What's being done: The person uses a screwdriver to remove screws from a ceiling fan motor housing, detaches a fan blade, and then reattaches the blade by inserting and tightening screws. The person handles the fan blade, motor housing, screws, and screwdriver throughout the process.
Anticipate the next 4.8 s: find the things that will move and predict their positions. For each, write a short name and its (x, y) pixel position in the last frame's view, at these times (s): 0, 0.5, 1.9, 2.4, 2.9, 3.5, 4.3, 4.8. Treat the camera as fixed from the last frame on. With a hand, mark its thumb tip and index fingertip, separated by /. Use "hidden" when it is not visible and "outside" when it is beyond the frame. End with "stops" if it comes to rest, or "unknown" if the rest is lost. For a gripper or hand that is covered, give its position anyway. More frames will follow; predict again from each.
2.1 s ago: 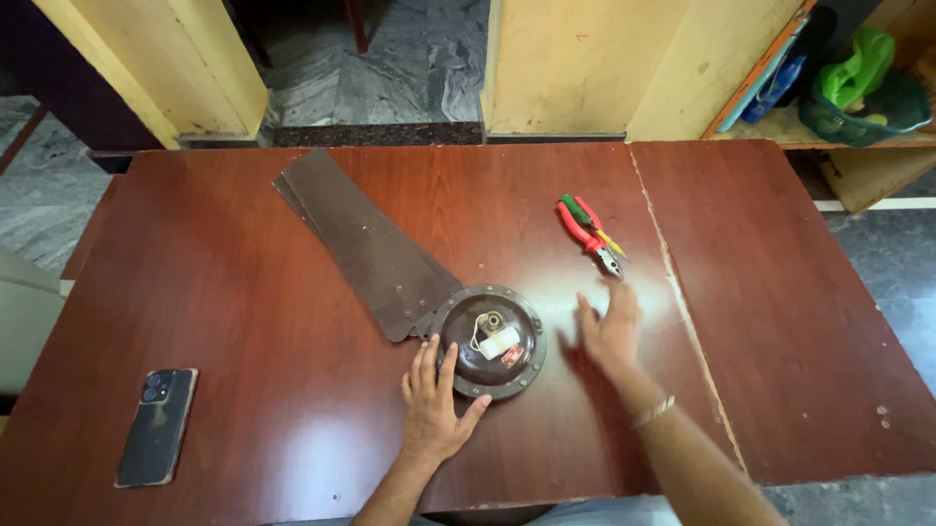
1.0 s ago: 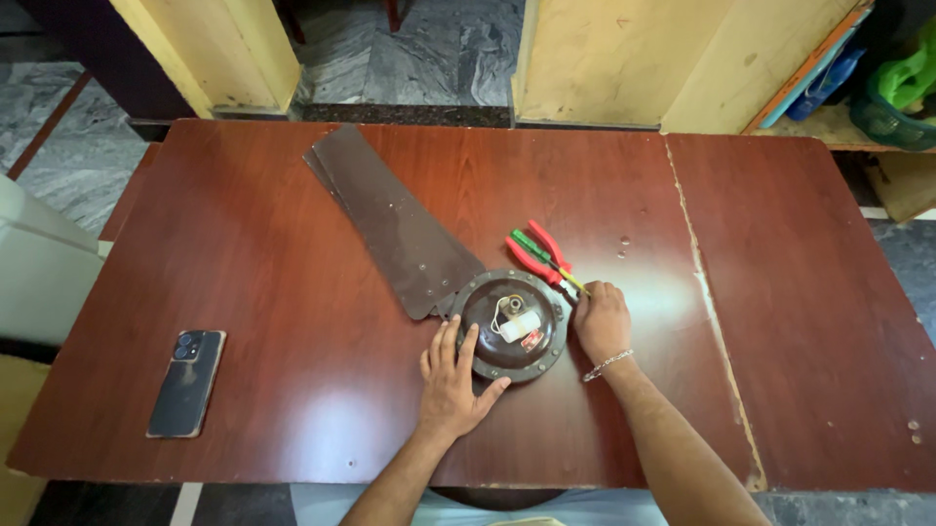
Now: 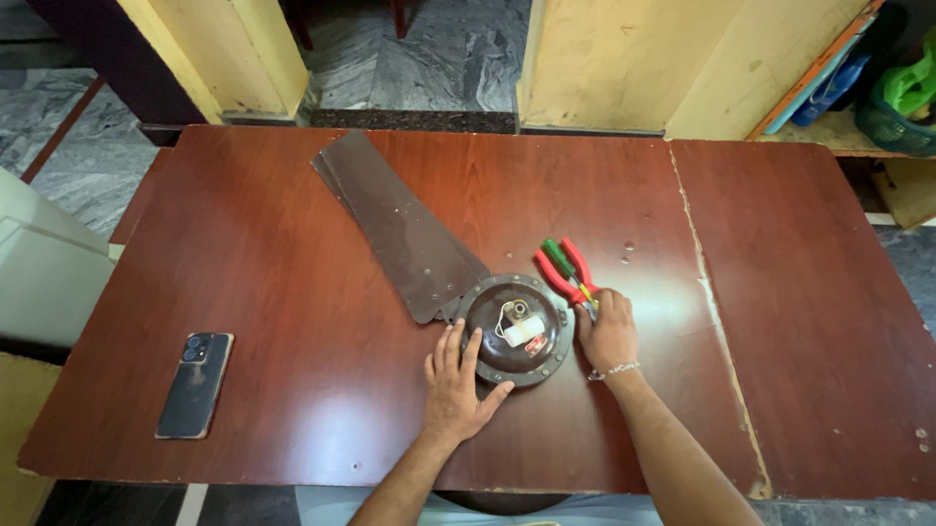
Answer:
red-handled pliers: (575, 288) (629, 297) (662, 282) stops
green-handled screwdriver: (573, 278) (625, 288) (635, 288) (601, 324) (617, 340) (617, 359) (622, 324) (599, 317)
right hand: (580, 309)/(593, 298) (633, 317)/(648, 309) (635, 295)/(636, 271) (597, 315)/(600, 297) (624, 351)/(615, 331) (631, 373)/(626, 350) (628, 320)/(652, 287) (615, 316)/(637, 285)

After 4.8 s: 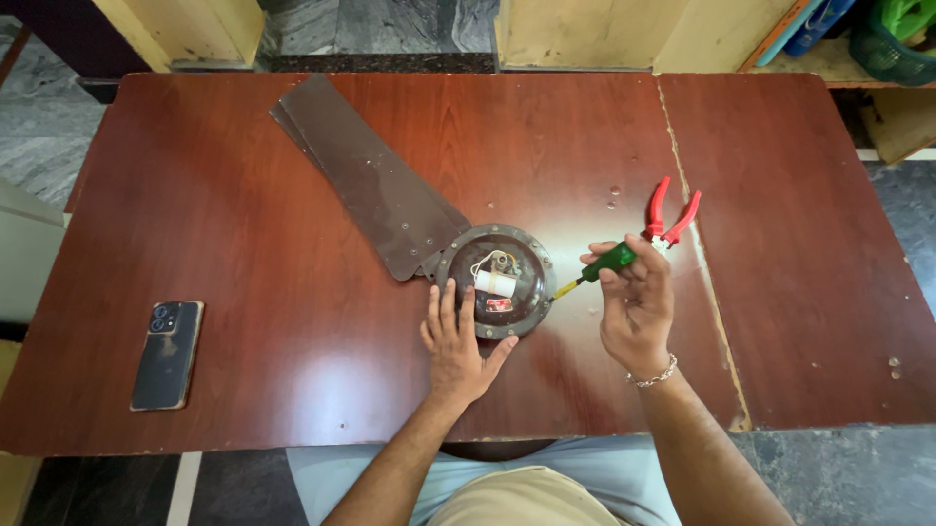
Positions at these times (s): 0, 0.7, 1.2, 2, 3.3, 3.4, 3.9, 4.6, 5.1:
green-handled screwdriver: (588, 275) (577, 280) (571, 282) (568, 273) (570, 280) (565, 288) (565, 281) (579, 282) (578, 280)
right hand: (604, 273)/(628, 240) (590, 283)/(601, 252) (584, 286)/(591, 256) (571, 256)/(585, 247) (591, 238)/(575, 265) (584, 236)/(576, 272) (588, 234)/(568, 259) (620, 258)/(588, 246) (609, 261)/(594, 239)

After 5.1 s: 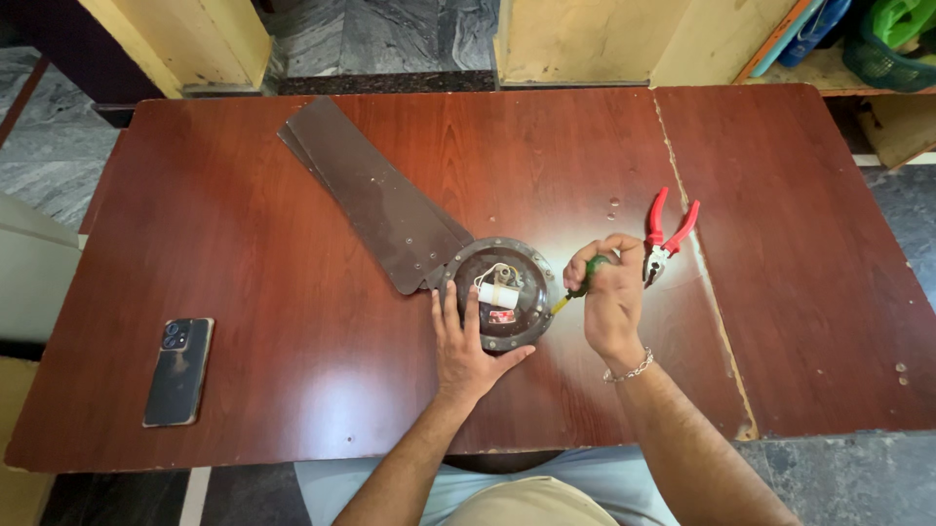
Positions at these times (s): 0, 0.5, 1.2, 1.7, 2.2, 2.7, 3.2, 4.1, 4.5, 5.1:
green-handled screwdriver: (579, 288) (581, 287) (574, 289) (578, 294) (624, 298) (581, 297) stops
small dark screw: (548, 314) (548, 314) (548, 314) (548, 314) (548, 314) (548, 314) (547, 311) (620, 301) stops
left hand: (532, 352)/(471, 288) (531, 351)/(471, 287) (531, 350)/(471, 286) (530, 349)/(471, 286) (530, 351)/(471, 287) (529, 348)/(471, 285) (530, 349)/(471, 285) (531, 351)/(473, 287) (531, 351)/(472, 285) (498, 345)/(448, 292)
right hand: (609, 268)/(594, 247) (597, 265)/(597, 251) (623, 267)/(584, 261) (632, 270)/(588, 262) (657, 287)/(621, 294) (567, 335)/(570, 326) (547, 320)/(555, 313) (624, 306)/(622, 296) (603, 314)/(614, 305) (600, 323)/(613, 301)

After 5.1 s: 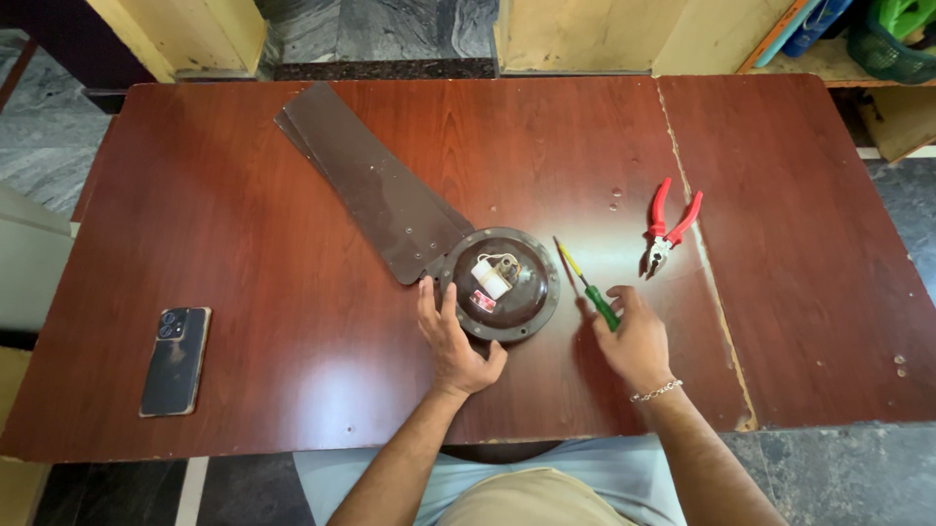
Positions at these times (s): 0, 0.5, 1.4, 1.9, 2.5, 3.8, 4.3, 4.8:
green-handled screwdriver: (589, 288) (643, 280) (592, 277) (572, 282) (563, 271) (546, 269) (558, 269) (535, 244)
left hand: (497, 338)/(448, 285) (530, 348)/(464, 278) (527, 343)/(456, 279) (527, 342)/(453, 279) (527, 342)/(453, 279) (530, 348)/(463, 275) (525, 340)/(461, 269) (524, 334)/(456, 268)
right hand: (599, 315)/(611, 294) (660, 275)/(673, 259) (620, 269)/(632, 222) (597, 255)/(580, 266) (594, 235)/(581, 244) (582, 236)/(569, 253) (634, 233)/(613, 259) (598, 224)/(585, 245)

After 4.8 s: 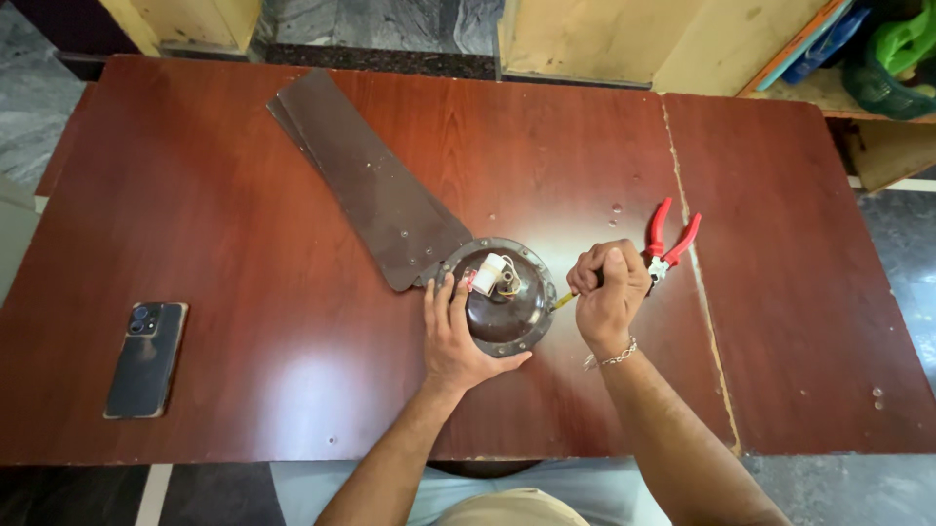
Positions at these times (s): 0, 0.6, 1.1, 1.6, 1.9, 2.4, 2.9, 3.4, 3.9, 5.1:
green-handled screwdriver: (579, 291) (584, 298) (597, 294) (604, 313) (629, 314) (633, 314) (632, 321) (628, 324) (624, 327) (633, 312)
right hand: (616, 251)/(599, 269) (602, 282)/(588, 307) (626, 257)/(594, 253) (612, 292)/(600, 277) (641, 294)/(620, 271) (639, 295)/(618, 273) (644, 303)/(606, 271) (634, 299)/(605, 271) (634, 305)/(609, 278) (639, 287)/(598, 263)

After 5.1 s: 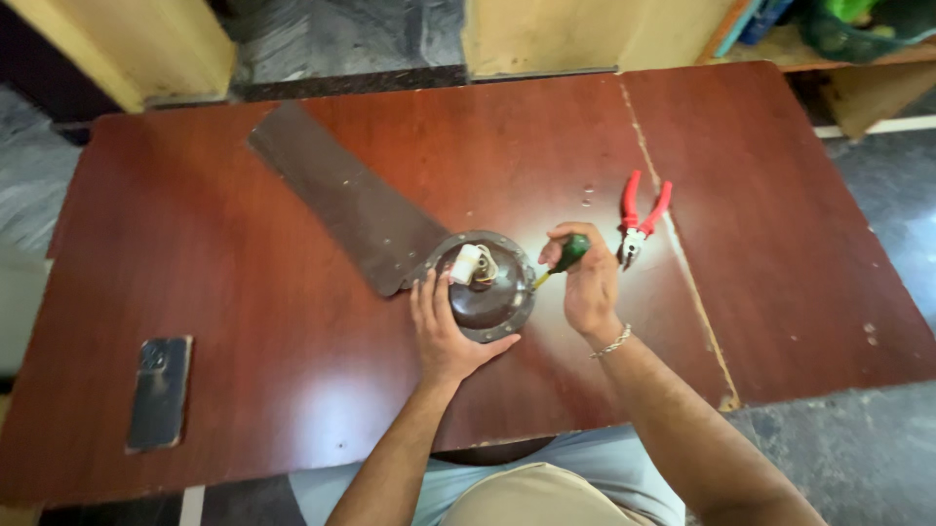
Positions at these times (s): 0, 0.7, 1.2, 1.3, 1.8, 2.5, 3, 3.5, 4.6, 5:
green-handled screwdriver: (560, 262) (579, 268) (567, 273) (561, 266) (561, 266) (561, 266) (561, 266) (561, 266) (557, 255) (546, 253)
left hand: (513, 336)/(443, 274) (511, 338)/(442, 273) (511, 338)/(440, 272) (510, 339)/(441, 273) (509, 338)/(440, 273) (510, 340)/(440, 274) (510, 340)/(440, 273) (477, 341)/(437, 283) (505, 344)/(447, 284) (504, 343)/(446, 285)
right hand: (592, 248)/(556, 233) (572, 238)/(576, 207) (552, 263)/(561, 235) (541, 275)/(548, 261) (530, 296)/(530, 289) (533, 297)/(528, 286) (548, 279)/(550, 271) (579, 281)/(582, 267) (553, 234)/(550, 225) (536, 258)/(532, 236)

